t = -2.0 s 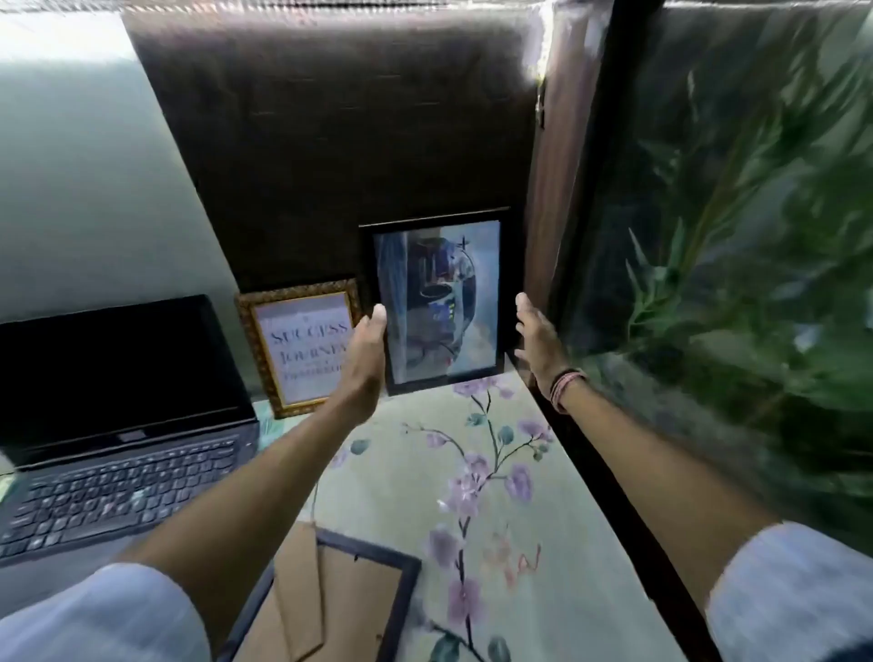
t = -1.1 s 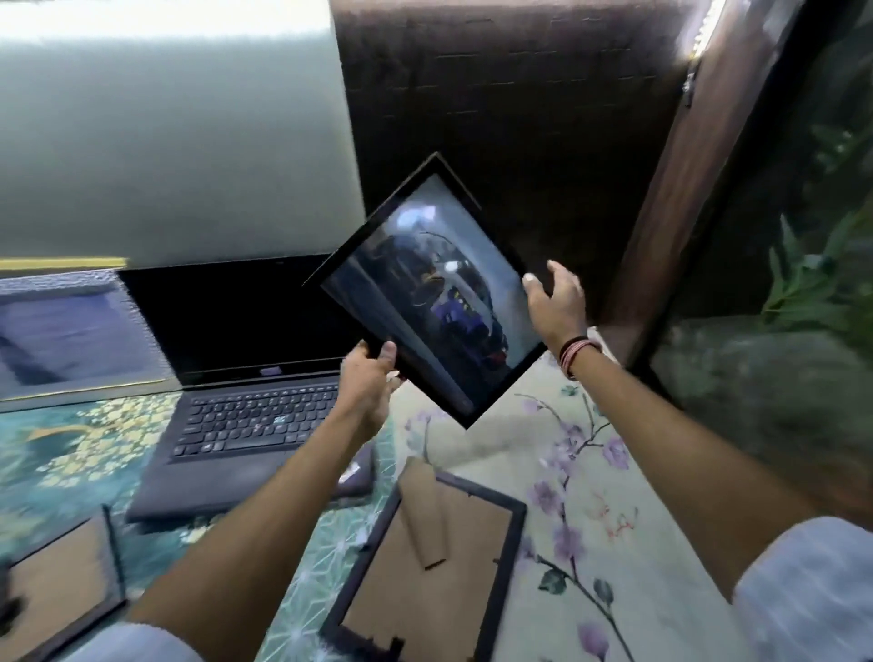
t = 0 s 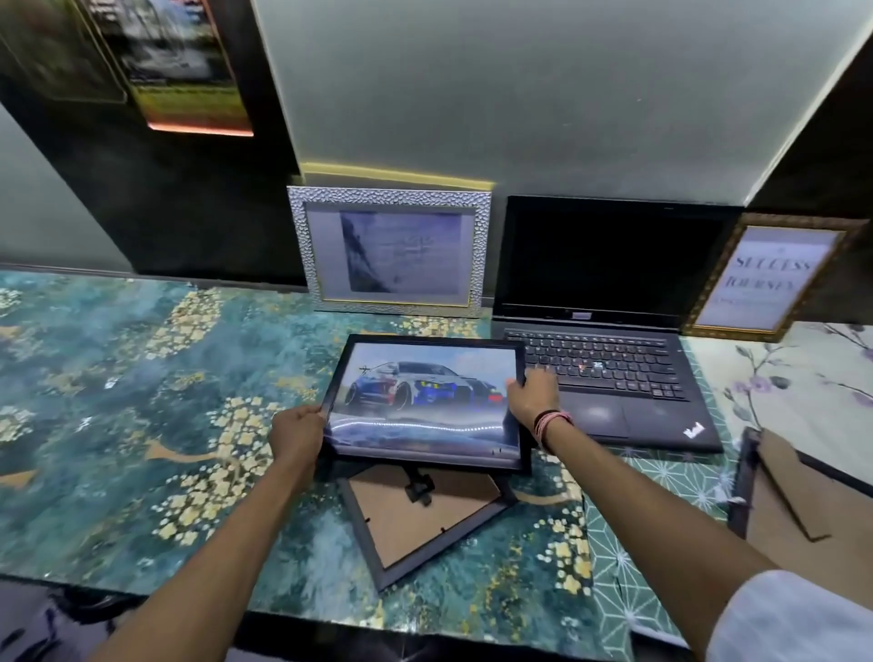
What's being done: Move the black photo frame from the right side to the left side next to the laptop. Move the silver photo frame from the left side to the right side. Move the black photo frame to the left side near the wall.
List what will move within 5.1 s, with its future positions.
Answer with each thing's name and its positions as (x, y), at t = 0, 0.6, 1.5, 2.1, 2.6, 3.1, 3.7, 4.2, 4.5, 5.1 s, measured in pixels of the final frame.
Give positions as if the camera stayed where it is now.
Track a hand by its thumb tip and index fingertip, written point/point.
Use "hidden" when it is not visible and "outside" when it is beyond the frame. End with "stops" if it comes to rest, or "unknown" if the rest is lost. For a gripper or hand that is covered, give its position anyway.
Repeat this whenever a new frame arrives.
black photo frame with car picture: (424, 401) (423, 402) (432, 381) stops
silver "Small Steps" photo frame: (393, 252) (393, 252) (384, 254) (381, 225) (705, 248) outside outside outside outside outside
left hand: (325, 430)/(335, 427) (331, 352)/(338, 358) (336, 291)/(302, 292) (298, 225)/(309, 205) (618, 254)/(618, 270) (860, 299)/(849, 319) (863, 302)/(858, 291) (851, 298)/(844, 286) (860, 305)/(830, 280) (648, 339)/(651, 337)
right hand: (510, 380)/(518, 394) (484, 306)/(487, 297) (438, 210)/(429, 206) (507, 237)/(538, 218) (799, 275)/(779, 284) outside outside outside outside (703, 361)/(691, 340)

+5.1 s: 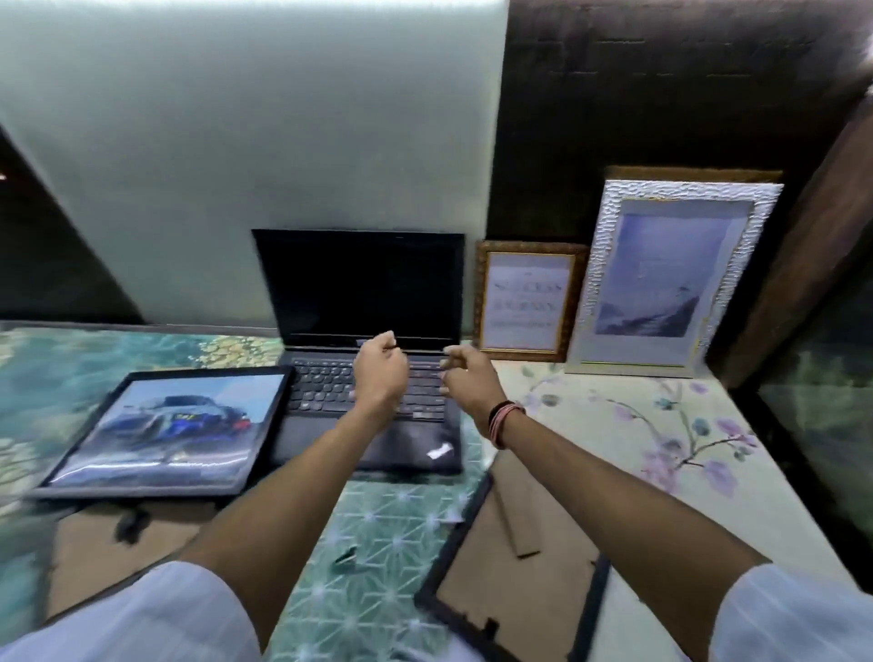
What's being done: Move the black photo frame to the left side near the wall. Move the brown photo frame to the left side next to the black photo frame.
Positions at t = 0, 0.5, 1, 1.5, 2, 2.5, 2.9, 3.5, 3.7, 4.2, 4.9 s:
black photo frame with car picture: (175, 429) (165, 427) (157, 389) (196, 298) (217, 284) (210, 281) (220, 282) stops
gold-brown "Success" photo frame: (527, 302) (527, 302) (527, 302) (527, 302) (527, 302) (527, 302) (527, 302) (547, 300) (542, 300) (532, 313) (301, 305)
left hand: (397, 358)/(406, 357) (125, 413)/(117, 419) (83, 406)/(88, 410) (120, 341)/(127, 311) (142, 325)/(137, 297) (161, 341)/(141, 313) (272, 363)/(281, 338) (518, 344)/(519, 324) (514, 332)/(485, 303) (495, 335)/(495, 337) (243, 332)/(246, 319)
right hand: (446, 378)/(438, 358) (274, 415)/(272, 415) (250, 386)/(260, 391) (258, 320)/(290, 296) (264, 316)/(299, 286) (252, 341)/(284, 312) (391, 357)/(385, 339) (578, 345)/(575, 316) (574, 344)/(576, 316) (572, 363)/(569, 350) (346, 330)/(352, 319)

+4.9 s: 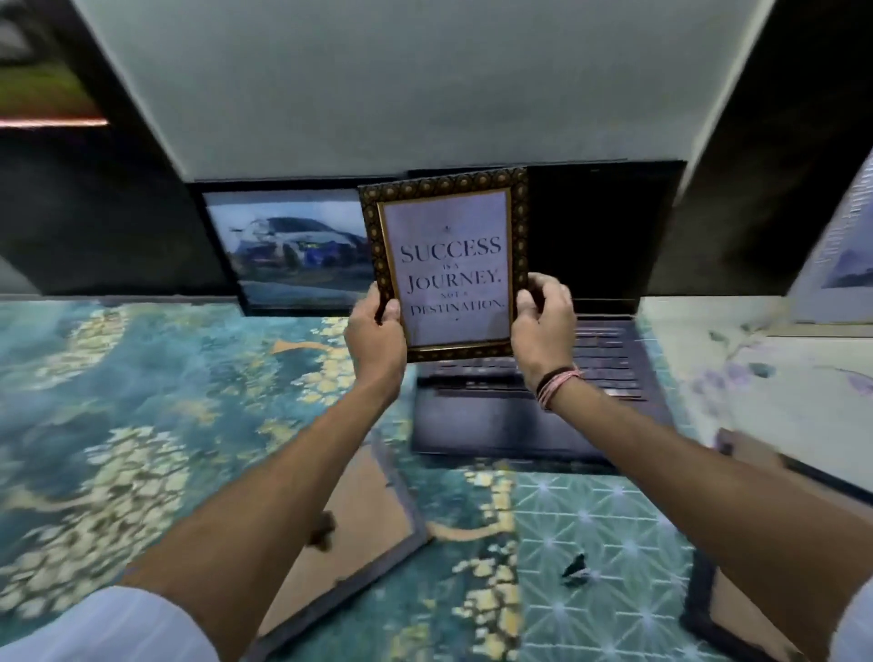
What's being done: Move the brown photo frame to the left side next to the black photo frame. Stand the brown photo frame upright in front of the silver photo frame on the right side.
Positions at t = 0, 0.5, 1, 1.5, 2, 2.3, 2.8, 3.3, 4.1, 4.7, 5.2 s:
gold-brown "Success" photo frame: (450, 266) (211, 278) (166, 245) (179, 244) (191, 264) stops
dark brown "Stay Focused" photo frame: (777, 560) (777, 560) (777, 560) (777, 560) (777, 560) (777, 560) (777, 560) (825, 586) (860, 565) outside outside
left hand: (393, 302)/(385, 286) (154, 313)/(164, 307) (126, 284)/(126, 261) (148, 294)/(134, 260) (180, 315)/(159, 299) (270, 325)/(274, 320) (527, 343)/(539, 347) (829, 453)/(850, 487) (810, 547)/(847, 539) (809, 493)/(869, 464) (826, 480)/(854, 474)
right hand: (528, 294)/(527, 280) (264, 306)/(265, 289) (200, 291)/(219, 251) (194, 293)/(238, 258) (219, 319)/(232, 294) (308, 327)/(321, 319) (618, 345)/(604, 364) outside outside outside outside

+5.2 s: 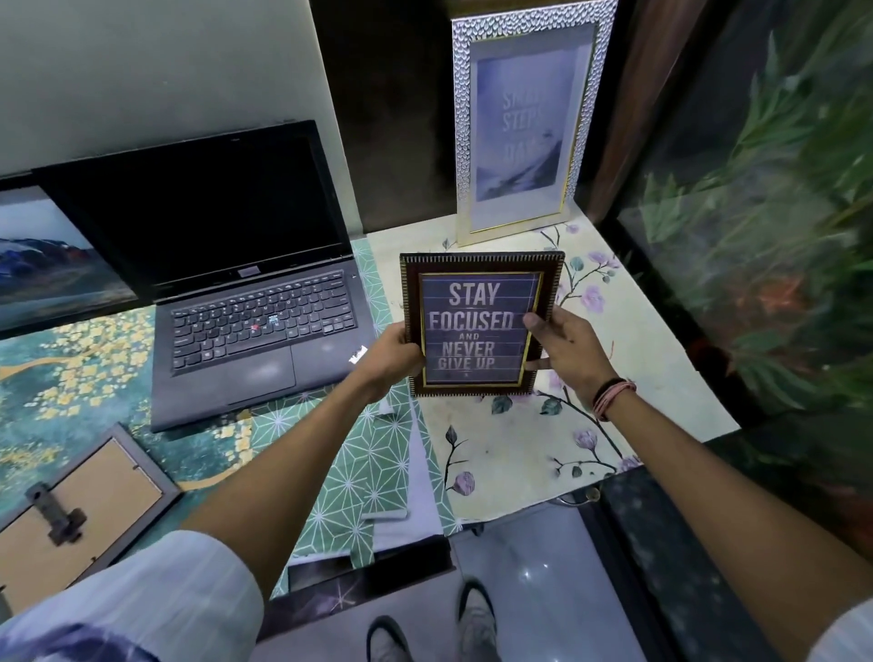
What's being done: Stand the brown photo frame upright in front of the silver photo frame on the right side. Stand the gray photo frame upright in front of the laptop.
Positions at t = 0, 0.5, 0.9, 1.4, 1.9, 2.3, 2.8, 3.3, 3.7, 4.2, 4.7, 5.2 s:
silver "Small Steps" photo frame: (524, 127) (524, 127) (524, 127) (524, 127) (515, 124) (493, 128) (444, 133) (435, 157) stops
dark brown "Stay Focused" photo frame: (477, 325) (470, 332) (476, 331) (465, 342) stops
gray-backed "Great Things" photo frame: (68, 525) (68, 525) (68, 525) (68, 525) (68, 525) (68, 525) (68, 525) (68, 525) (68, 525) (86, 529) (80, 520) (32, 487)
left hand: (423, 360)/(441, 351) (414, 378)/(433, 367) (412, 392)/(429, 369) (409, 274)/(417, 258) (457, 197)/(467, 184) (428, 189)/(442, 180) (386, 203)/(400, 190) (329, 194)/(319, 177) (140, 318)/(142, 302) (34, 535)/(22, 544) outside outside
right hand: (528, 315)/(520, 310) (516, 330)/(514, 327) (517, 378)/(512, 358) (570, 263)/(564, 255) (568, 185)/(587, 163) (548, 192)/(533, 166) (506, 197)/(490, 168) (460, 100)/(457, 77) (195, 261)/(189, 245) (136, 488)/(138, 490) (148, 492)/(155, 476) (80, 417)/(89, 423)

